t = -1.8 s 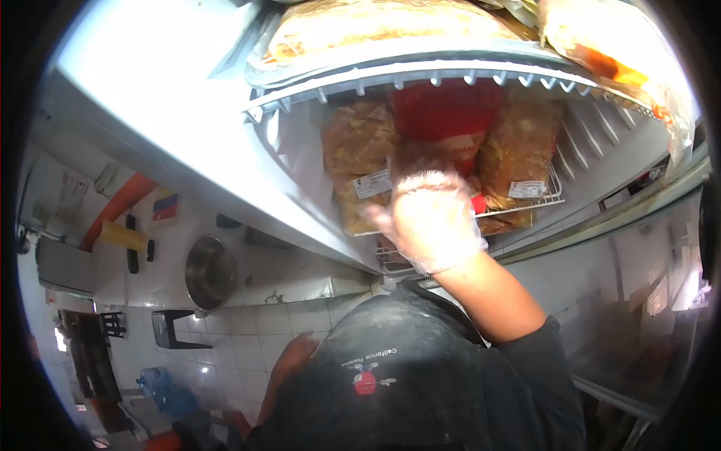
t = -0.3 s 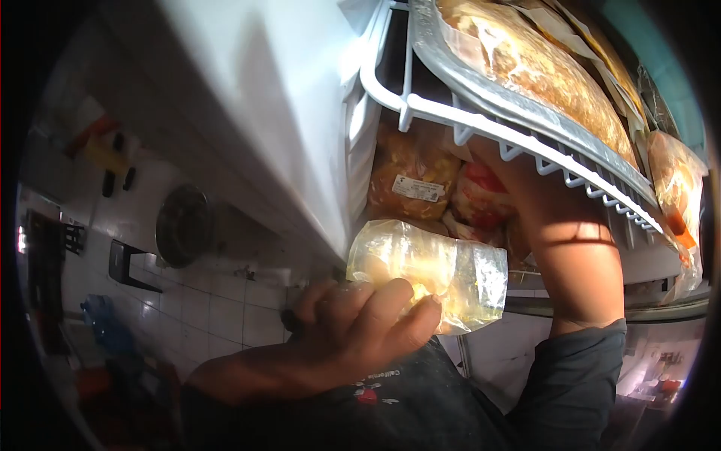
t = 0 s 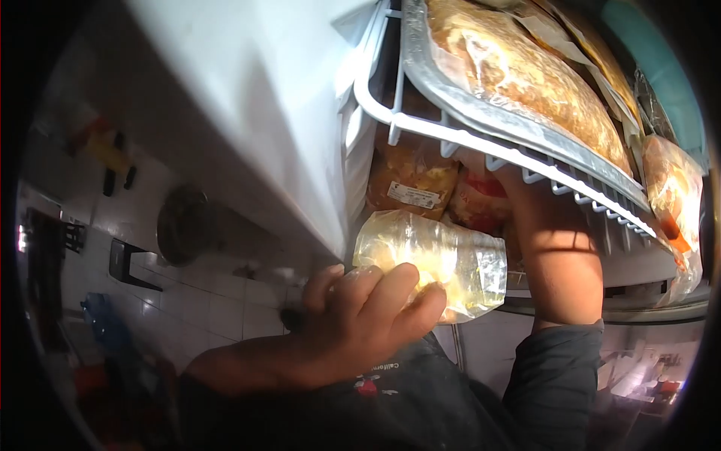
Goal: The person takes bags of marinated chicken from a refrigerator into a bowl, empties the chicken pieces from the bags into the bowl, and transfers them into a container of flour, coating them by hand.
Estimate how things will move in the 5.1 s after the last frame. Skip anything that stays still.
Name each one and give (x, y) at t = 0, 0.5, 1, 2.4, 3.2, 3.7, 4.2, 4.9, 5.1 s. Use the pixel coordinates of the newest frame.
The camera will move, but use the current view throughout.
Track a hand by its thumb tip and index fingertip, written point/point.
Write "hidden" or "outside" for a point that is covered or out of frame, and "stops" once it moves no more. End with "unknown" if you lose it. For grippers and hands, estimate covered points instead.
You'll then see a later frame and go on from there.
round steel bowl: (184, 225) (184, 225) (184, 225) (184, 225) (184, 225) (184, 225) (189, 235) (203, 247) (204, 248)
red-printed bag of chicken: hidden hidden hidden (588, 270) (490, 366) (331, 343) (141, 259) (203, 241) (207, 241)
small clear bag of pale food: (430, 265) (480, 299) (472, 290) (476, 236) hidden hidden hidden hidden hidden
left hand: (415, 303)/(431, 294) (447, 292)/(451, 283) (436, 293)/(445, 281) (443, 242)/(456, 193) (357, 382)/(398, 361) (171, 262)/(162, 264) (177, 262)/(185, 264) (185, 270)/(195, 263) (190, 281)/(200, 271)
right hand: (433, 208)/(435, 170) (483, 241)/(481, 195) (412, 164)/(415, 128) (636, 250)/(629, 201) (508, 355)/(524, 362) (364, 348)/(363, 348) (138, 249)/(146, 237) (134, 270)/(136, 243) unknown

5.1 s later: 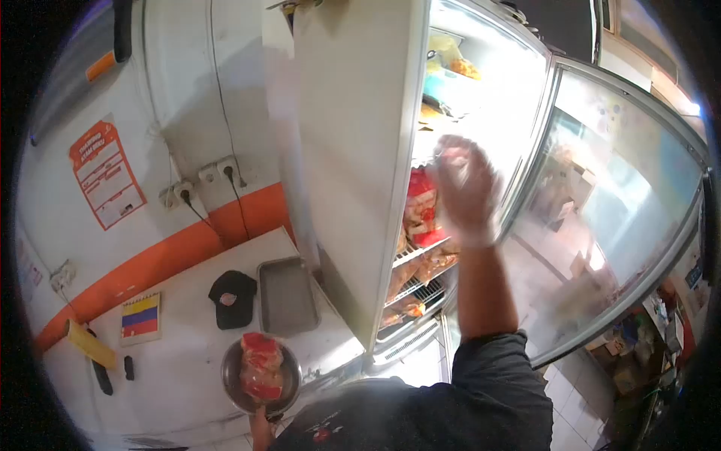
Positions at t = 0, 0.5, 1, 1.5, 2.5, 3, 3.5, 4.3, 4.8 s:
round steel bowl: (260, 377) (257, 379) (256, 377) (255, 377) (304, 380) (506, 430) outside (633, 400) (651, 370)
red-printed bag of chicken: (261, 366) (261, 369) (262, 368) (260, 368) (302, 363) (541, 433) outside (637, 415) (655, 381)
large yellowish clear chicken bag: (453, 59) (436, 57) (448, 58) (458, 74) (347, 381) (504, 423) outside (635, 398) (652, 367)
glass refrigerator door: (603, 203) (603, 203) (603, 203) (603, 203) (603, 203) (603, 203) (520, 239) (525, 274) (525, 274)
left hand: (269, 406)/(267, 399) (258, 402)/(259, 403) (259, 405)/(256, 393) (277, 409)/(256, 402) (287, 395)/(291, 385) (476, 437)/(480, 432) (497, 386)/(500, 371) (588, 354)/(588, 342) (579, 354)/(574, 348)
right hand: (439, 158)/(444, 147) (458, 66)/(467, 65) (473, 51)/(470, 43) (502, 70)/(496, 63) (383, 385)/(385, 383) outside/(516, 441) outside (625, 421)/(620, 419) (649, 384)/(646, 383)

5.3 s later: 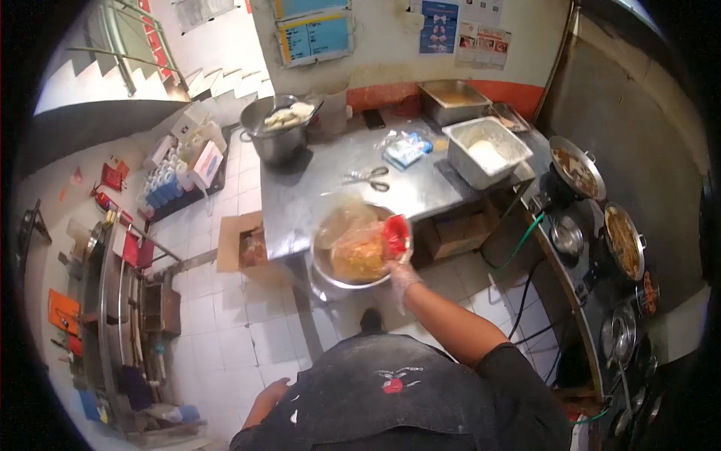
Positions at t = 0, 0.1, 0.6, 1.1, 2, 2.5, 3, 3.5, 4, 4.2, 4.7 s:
round steel bowl: (360, 248) (345, 232) (317, 198) stops
red-printed bag of chicken: (394, 237) (376, 220) (344, 181) stops
large yellowish clear chicken bag: (354, 242) (339, 227) (310, 193) stops
left hand: (294, 386)/(289, 380) (307, 350)/(307, 343) (397, 170)/(396, 163) (394, 140)/(393, 137) (477, 116)/(484, 110) (400, 193)/(403, 190) (375, 233)/(375, 232) (373, 220)/(370, 223) (380, 231)/(372, 229) (383, 229)/(373, 234) (365, 235)/(361, 234)
right hand: (380, 267)/(384, 255) (369, 248)/(374, 236) (460, 245)/(460, 248) (515, 172)/(511, 180) (490, 117)/(477, 117) (432, 180)/(424, 173) (393, 207)/(386, 198) (379, 224)/(384, 213) (384, 239)/(384, 225) (382, 241)/(381, 233) (386, 220)/(387, 214)

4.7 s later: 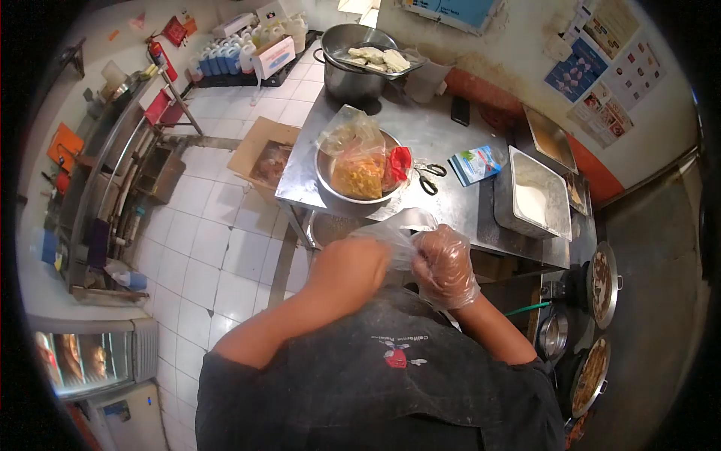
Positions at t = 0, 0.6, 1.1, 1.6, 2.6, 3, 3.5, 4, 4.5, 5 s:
left hand: (385, 262)/(381, 256) (413, 217)/(418, 196) (452, 210)/(446, 164) (491, 90)/(508, 99) unknown
right hand: (416, 257)/(421, 253) (398, 259)/(405, 245) (420, 249)/(422, 235) (466, 215)/(483, 208) (639, 411)/(653, 404) (598, 421)/(600, 423) (583, 415)/(599, 413) (559, 401)/(563, 399) (556, 401)/(556, 398) (570, 416)/(585, 409)

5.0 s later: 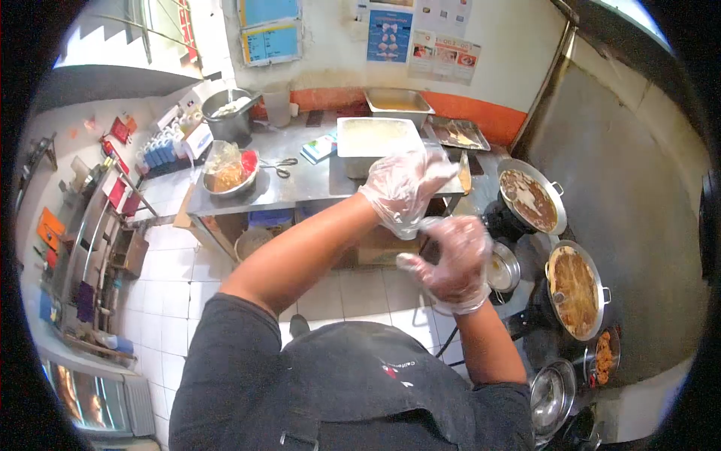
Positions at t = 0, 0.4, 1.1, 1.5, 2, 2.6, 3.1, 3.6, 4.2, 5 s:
red-printed bag of chicken: (249, 162) (249, 162) (249, 162) (249, 162) (249, 162) (240, 162) (229, 141) (263, 134) stops
large yellowish clear chicken bag: (224, 168) (224, 168) (224, 168) (224, 168) (221, 159) (227, 176) (205, 157) (224, 171) (225, 142) (228, 167)
left hand: (449, 199)/(440, 176) (323, 86)/(444, 55) (264, 136)/(402, 49) (240, 137)/(312, 77) (227, 154)/(223, 158) (222, 157)/(222, 158) (194, 138)/(198, 134) (209, 157)/(211, 151) (202, 107)/(203, 104) (215, 156)/(217, 144)
right hand: (401, 256)/(421, 236) (418, 209)/(430, 209) (373, 201)/(372, 171) (351, 202)/(343, 199) (303, 201)/(302, 191) (240, 160)/(243, 153) (239, 132)/(238, 128) (273, 133)/(272, 130) (229, 152)/(239, 128) (233, 146)/(234, 155)

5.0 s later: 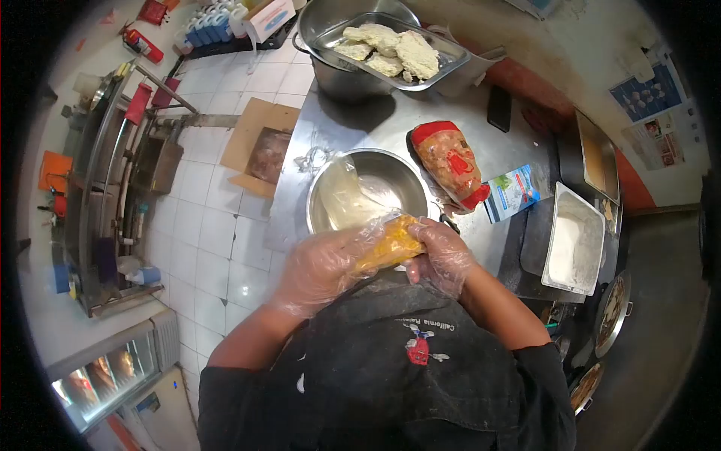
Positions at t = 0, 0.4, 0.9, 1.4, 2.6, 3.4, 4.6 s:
large yellowish clear chicken bag: (370, 223) (376, 220) (380, 199) (394, 216) (378, 209) (431, 220) (247, 207)
lump of marinated chicken: hidden hidden hidden hidden (360, 221) (366, 208) (372, 188)
left hand: (372, 274)/(379, 236) (379, 243)/(388, 229) (401, 224)/(407, 221) (393, 205)/(393, 207) (327, 219)/(327, 187) (324, 192)/(330, 184) (244, 223)/(234, 190)
right hand: (408, 225)/(400, 230) (401, 255)/(405, 223) (405, 233)/(412, 233) (395, 216)/(407, 207) (416, 170)/(420, 175) (538, 195)/(534, 191) (334, 250)/(329, 233)

